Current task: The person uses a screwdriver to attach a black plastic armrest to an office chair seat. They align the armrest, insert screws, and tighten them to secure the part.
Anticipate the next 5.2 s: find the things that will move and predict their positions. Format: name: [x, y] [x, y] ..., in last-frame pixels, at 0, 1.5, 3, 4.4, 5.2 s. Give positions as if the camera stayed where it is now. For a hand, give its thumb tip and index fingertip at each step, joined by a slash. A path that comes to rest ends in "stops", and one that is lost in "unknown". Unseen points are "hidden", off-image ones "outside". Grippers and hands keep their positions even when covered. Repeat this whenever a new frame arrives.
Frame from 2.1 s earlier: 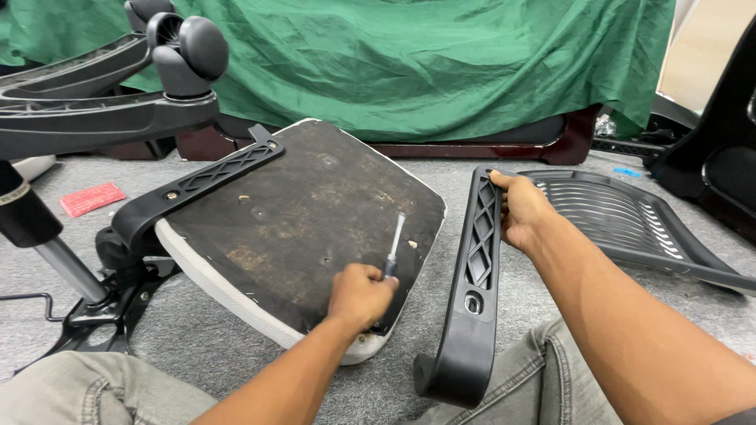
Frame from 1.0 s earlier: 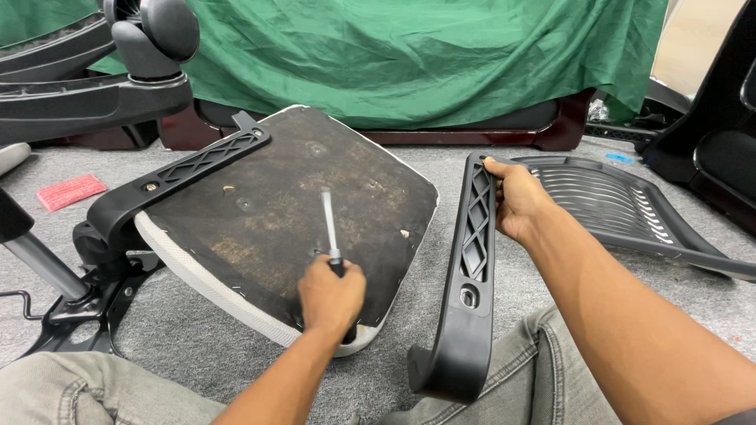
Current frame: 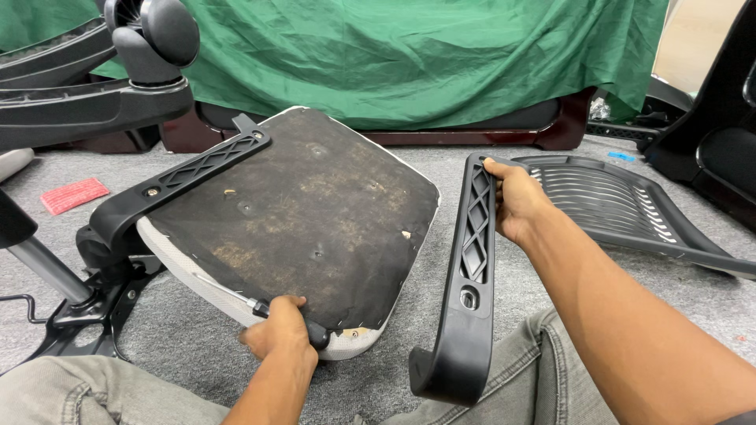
black-handled screwdriver: [265, 309] [270, 281] [282, 285] [452, 176] [452, 166]
black plastic armrest: [469, 274] [462, 275] [439, 254] [409, 273] [423, 278]
office chair seat with one armrest attached: [295, 222] [321, 201] [326, 194] [321, 200] [316, 199]
left hand: [299, 301]/[274, 322] [322, 260]/[329, 271] [327, 288]/[343, 329] [453, 220]/[455, 169] [451, 190]/[450, 176]
right hand: [486, 159]/[482, 174] [476, 157]/[468, 164] [469, 158]/[462, 167] [461, 163]/[454, 176] [476, 201]/[448, 202]

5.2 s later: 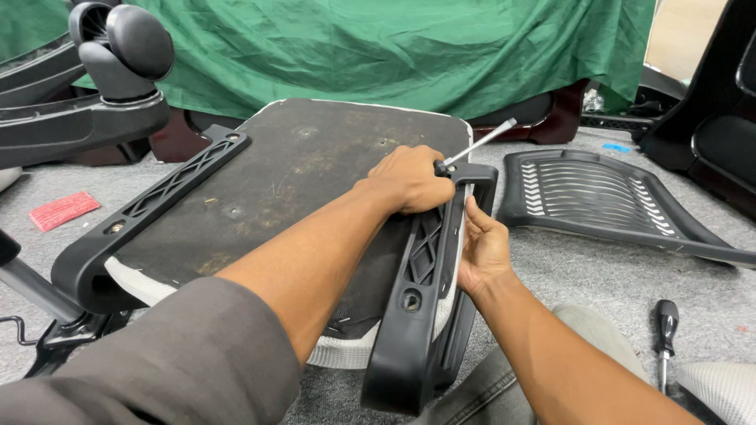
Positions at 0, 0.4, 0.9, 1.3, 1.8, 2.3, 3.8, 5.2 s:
black-handled screwdriver: [444, 166] [466, 186] [448, 161] [445, 150] [440, 149] [456, 162] [410, 165] [389, 115]
black plastic armrest: [421, 281] [420, 283] [397, 267] [410, 260] [407, 255] [401, 264] [419, 281] [416, 276]
left hand: [444, 191]/[443, 176] [467, 214]/[460, 170] [454, 202]/[433, 178] [458, 190]/[441, 183] [455, 187]/[440, 178] [457, 203]/[430, 182] [430, 167]/[422, 180] [378, 96]/[368, 100]
right hand: [471, 199]/[442, 202] [467, 201]/[441, 200] [470, 196]/[444, 194] [469, 194]/[443, 191] [467, 193]/[441, 191] [462, 198]/[442, 193] [436, 198]/[428, 201] [431, 202]/[422, 209]

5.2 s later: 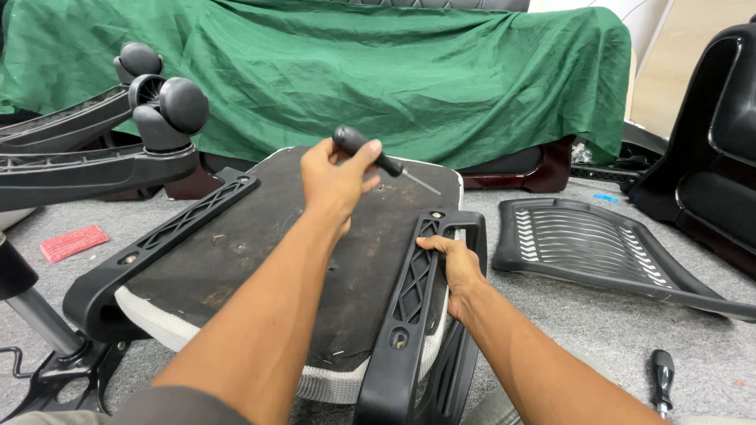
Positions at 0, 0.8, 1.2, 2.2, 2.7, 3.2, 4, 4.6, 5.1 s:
black-handled screwdriver: [385, 162] [408, 147] [412, 145] [431, 140] [439, 142] [438, 143] stops
left hand: [375, 145]/[366, 148] [403, 123]/[377, 99] [404, 118]/[389, 83] [450, 104]/[422, 77] [463, 106]/[443, 75] [464, 105]/[438, 76] [463, 100]/[437, 74] [447, 92]/[429, 65] [435, 92]/[427, 57]

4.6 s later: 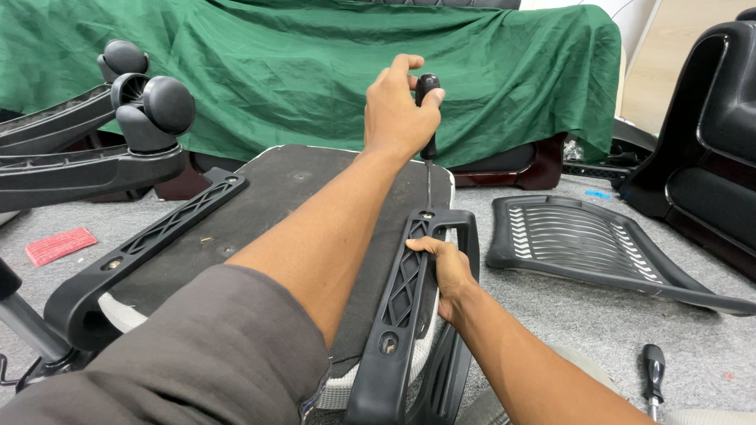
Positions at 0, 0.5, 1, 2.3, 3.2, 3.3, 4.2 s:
left hand: [439, 90]/[421, 62] [427, 89]/[419, 54] [436, 89]/[431, 72] [446, 95]/[422, 70] [435, 93]/[435, 67] [456, 99]/[427, 72] [444, 107]/[420, 73]

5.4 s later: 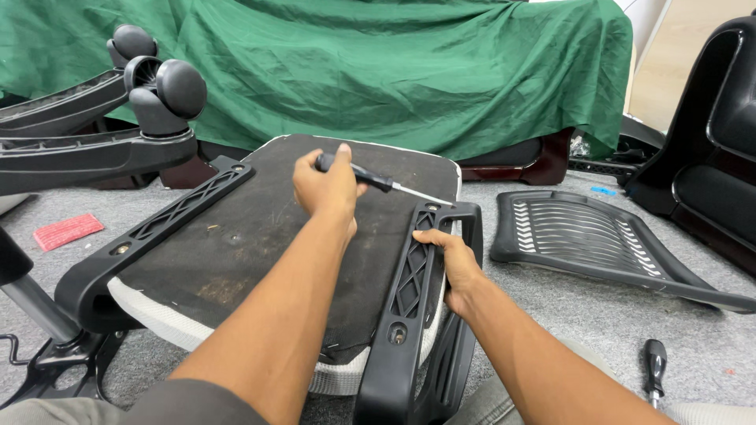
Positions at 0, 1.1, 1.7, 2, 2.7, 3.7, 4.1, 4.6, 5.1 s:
black-handled screwdriver: [380, 182] [507, 225] [617, 278] [649, 322] [594, 335] [594, 324] [606, 296] [549, 267] [506, 262]
black plastic armrest: [408, 307] [400, 291] stops
brass-colored screw: hidden hidden hidden hidden hidden hidden [568, 291] [510, 262] [471, 246]
left hand: [344, 148]/[326, 153] [471, 198]/[465, 219] [553, 271]/[537, 282] [543, 284]/[529, 290] [533, 298]/[521, 301] [535, 291]/[524, 295] [538, 279]/[525, 277] [510, 262]/[508, 263] [470, 242]/[468, 241]
right hand: [419, 236]/[410, 242] [553, 220]/[536, 223] [613, 245]/[601, 252] [617, 319]/[615, 315] [583, 345]/[587, 348] [584, 335]/[582, 336] [571, 289]/[572, 290] [523, 258]/[514, 260] [479, 250]/[469, 244]

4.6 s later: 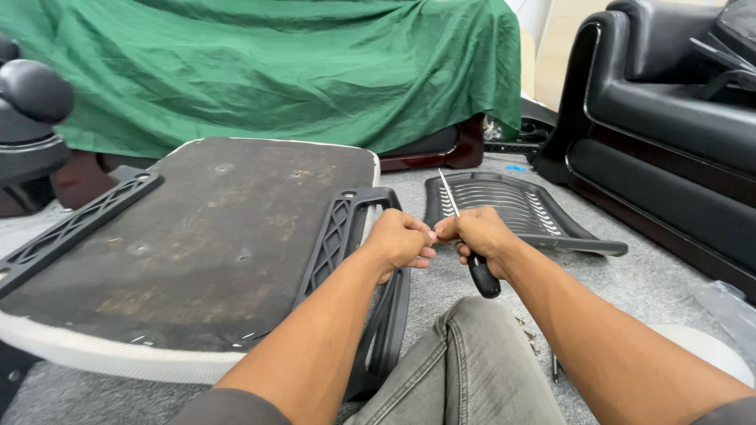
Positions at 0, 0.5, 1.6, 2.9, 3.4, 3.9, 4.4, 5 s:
black-handled screwdriver: [467, 236] [425, 233] [357, 274] [336, 246] [339, 266] [334, 272] [354, 272] [353, 302]
black plastic armrest: [331, 266] [331, 266] [331, 266] [317, 313] [335, 312] [337, 313] [334, 308] [328, 310]
office chair seat with one armrest attached: [213, 242] [213, 242] [213, 242] [215, 240] [223, 243] [220, 245] [201, 252] [183, 264]
brass-colored screw: [433, 236] [392, 224] [316, 309] [303, 286] [312, 305] [312, 315] [310, 325] [310, 325]
left hand: [433, 235]/[433, 237] [391, 220]/[391, 219] [310, 337]/[165, 302] [292, 320]/[286, 311] [306, 332]/[258, 340] [300, 308]/[256, 357] [297, 318]/[134, 384] [292, 324]/[281, 315]
right hand: [444, 231]/[437, 234] [400, 226]/[391, 222] [322, 302]/[328, 304] [316, 282]/[309, 276] [324, 303]/[321, 297] [325, 315]/[318, 308] [366, 302]/[326, 265] [382, 311]/[347, 292]

